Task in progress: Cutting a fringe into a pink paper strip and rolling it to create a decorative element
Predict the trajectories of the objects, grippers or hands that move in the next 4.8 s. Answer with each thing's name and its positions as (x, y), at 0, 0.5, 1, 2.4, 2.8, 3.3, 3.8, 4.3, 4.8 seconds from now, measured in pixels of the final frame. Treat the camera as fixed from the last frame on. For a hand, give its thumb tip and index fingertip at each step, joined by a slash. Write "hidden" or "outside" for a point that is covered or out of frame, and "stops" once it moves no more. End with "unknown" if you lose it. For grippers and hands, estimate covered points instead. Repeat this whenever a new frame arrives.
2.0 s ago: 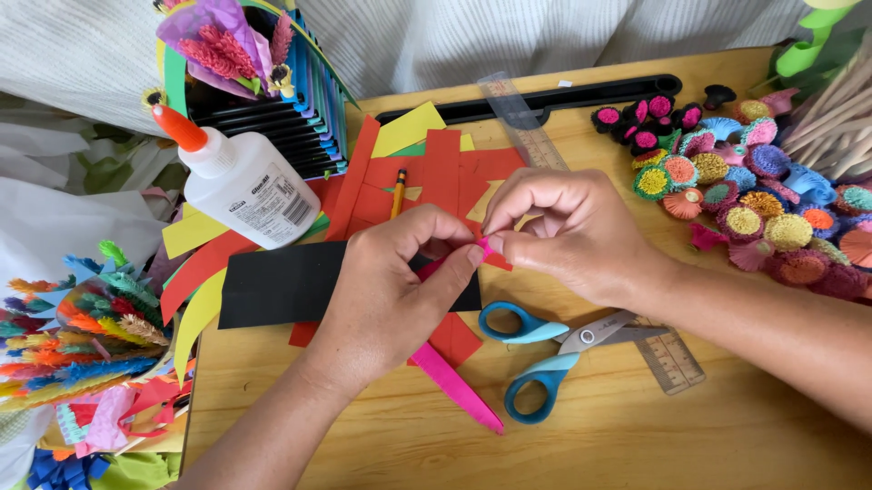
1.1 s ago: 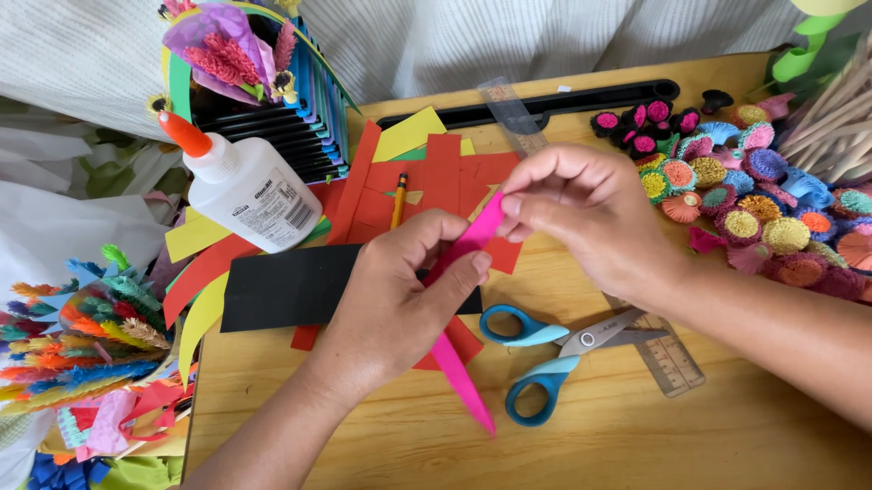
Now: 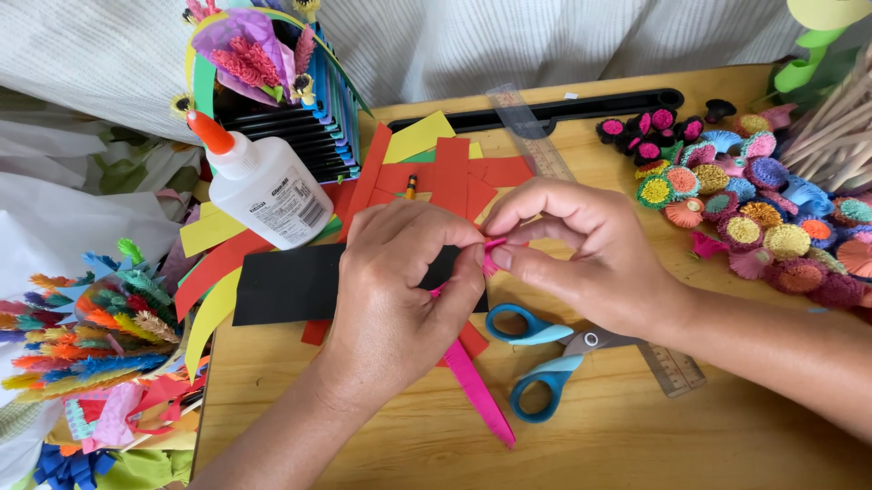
pink fringed paper strip: (456, 357) (457, 367) (457, 357) (481, 369) (492, 363) (491, 361) (488, 360) (491, 356) (482, 358)
left hand: (468, 248)/(475, 250) (474, 256)/(478, 261) (479, 263)/(476, 263) (478, 258)/(477, 269) (479, 257)/(474, 263) (474, 254)/(467, 270) (492, 240)/(479, 261) (482, 245)/(485, 246) (480, 244)/(482, 255)
right hand: (494, 256)/(489, 236) (495, 254)/(500, 250) (487, 264)/(496, 261) (487, 268)/(492, 266) (487, 266)/(490, 267) (489, 264)/(487, 271) (493, 257)/(487, 265) (499, 246)/(489, 242) (496, 251)/(492, 247)

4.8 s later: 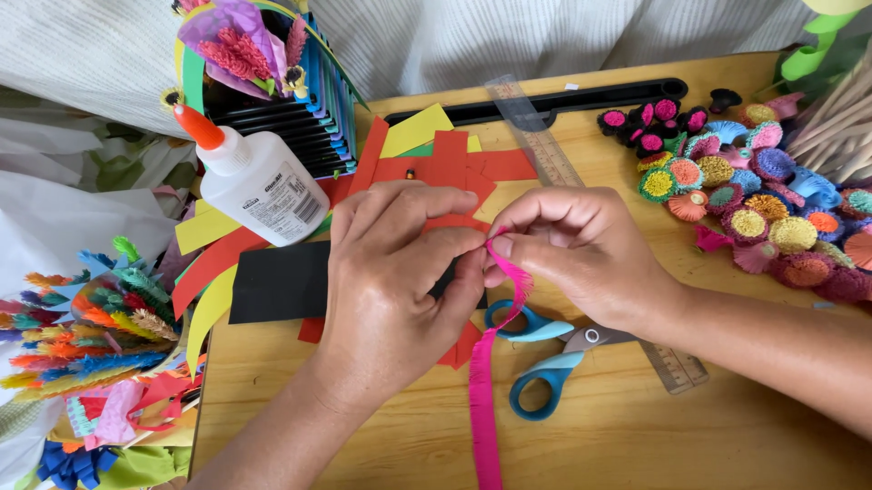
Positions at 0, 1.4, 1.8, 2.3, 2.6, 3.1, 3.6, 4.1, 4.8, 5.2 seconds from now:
pink fringed paper strip: (481, 357) (475, 358) (481, 358) (488, 361) (487, 366) (488, 359) (486, 366) (476, 358) (465, 363) (451, 365)
left hand: (478, 241)/(479, 252) (476, 238)/(476, 235) (469, 250)/(460, 261) (476, 247)/(475, 261) (476, 254)/(474, 258) (472, 249)/(467, 259) (476, 233)/(474, 247) (471, 242)/(475, 249) stops
right hand: (495, 247)/(491, 243) (491, 245)/(484, 245) (485, 258)/(487, 252) (490, 250)/(493, 254) (482, 261)/(492, 261) (486, 257)/(483, 259) (491, 250)/(482, 246) (494, 236)/(484, 230) (496, 239)/(490, 233) (496, 247)/(483, 234)

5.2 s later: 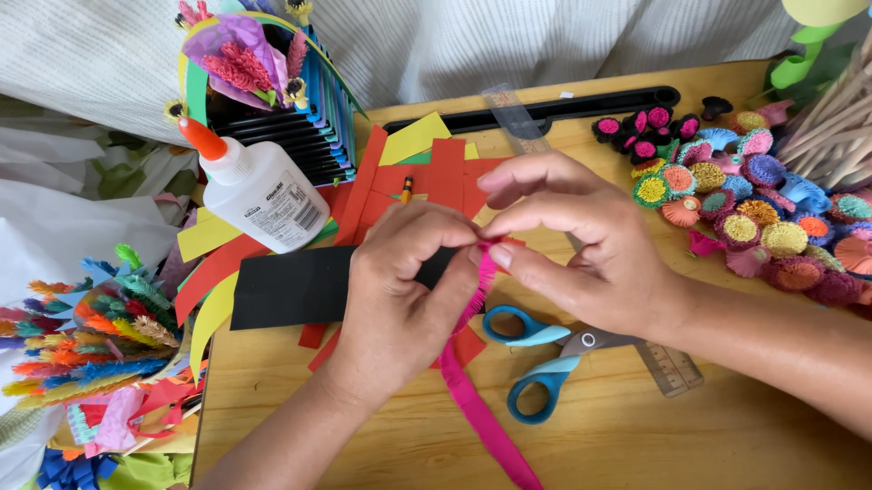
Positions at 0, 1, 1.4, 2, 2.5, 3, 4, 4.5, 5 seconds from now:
pink fringed paper strip: (451, 365) (470, 342) (476, 218) (507, 150) (505, 141) (520, 146) (502, 137) (506, 139) (514, 144)
left hand: (477, 245)/(479, 253) (506, 224)/(503, 223) (532, 195)/(526, 202) (594, 113)/(594, 128) (576, 99)/(570, 115) (564, 120)/(558, 123) (573, 114)/(566, 127) (579, 115)/(565, 130) (578, 110)/(559, 122)
right hand: (494, 250)/(482, 236) (524, 212)/(514, 204) (545, 191)/(540, 179) (587, 144)/(591, 117) (566, 128)/(578, 116) (586, 132)/(569, 104) (589, 120)/(587, 113) (584, 128)/(578, 117) (582, 135)/(579, 122)

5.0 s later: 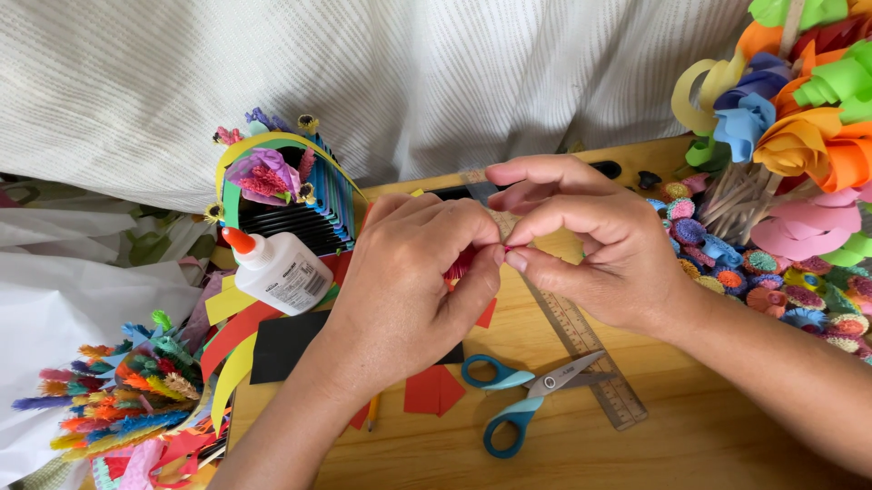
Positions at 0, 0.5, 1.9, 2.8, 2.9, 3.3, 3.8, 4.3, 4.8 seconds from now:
pink fringed paper strip: (458, 268) (456, 275) (507, 250) (512, 240) (510, 240) (503, 242) stops
left hand: (496, 249)/(482, 260) (495, 248)/(484, 261) (494, 251)/(482, 262) (500, 243)/(505, 249) (503, 246)/(505, 250) (486, 240)/(489, 250) stops
right hand: (510, 255)/(504, 249) (511, 256)/(508, 250) (516, 261)/(512, 247) (516, 242)/(511, 219) (518, 239)/(511, 227) (512, 244)/(510, 229) (515, 250)/(513, 235) (515, 242)/(508, 231) (513, 249)/(509, 238)

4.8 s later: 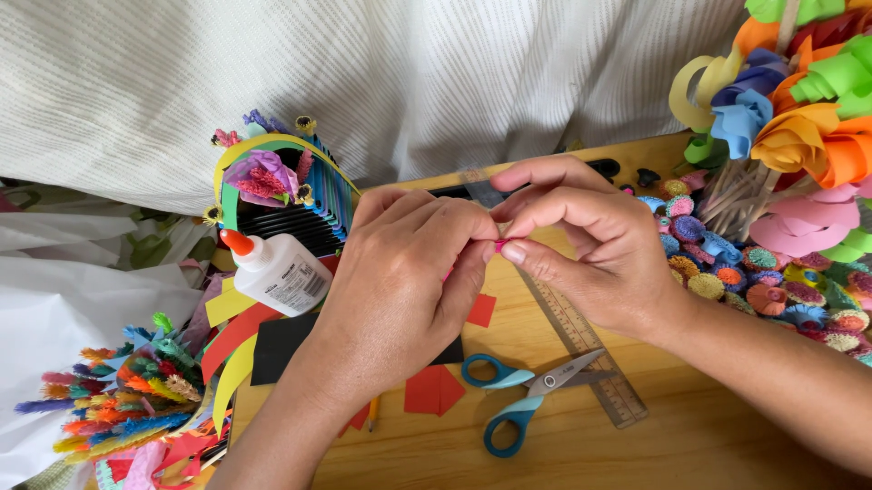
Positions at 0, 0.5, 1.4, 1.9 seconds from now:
pink fringed paper strip: (499, 245) (500, 246) (450, 273) (452, 273)

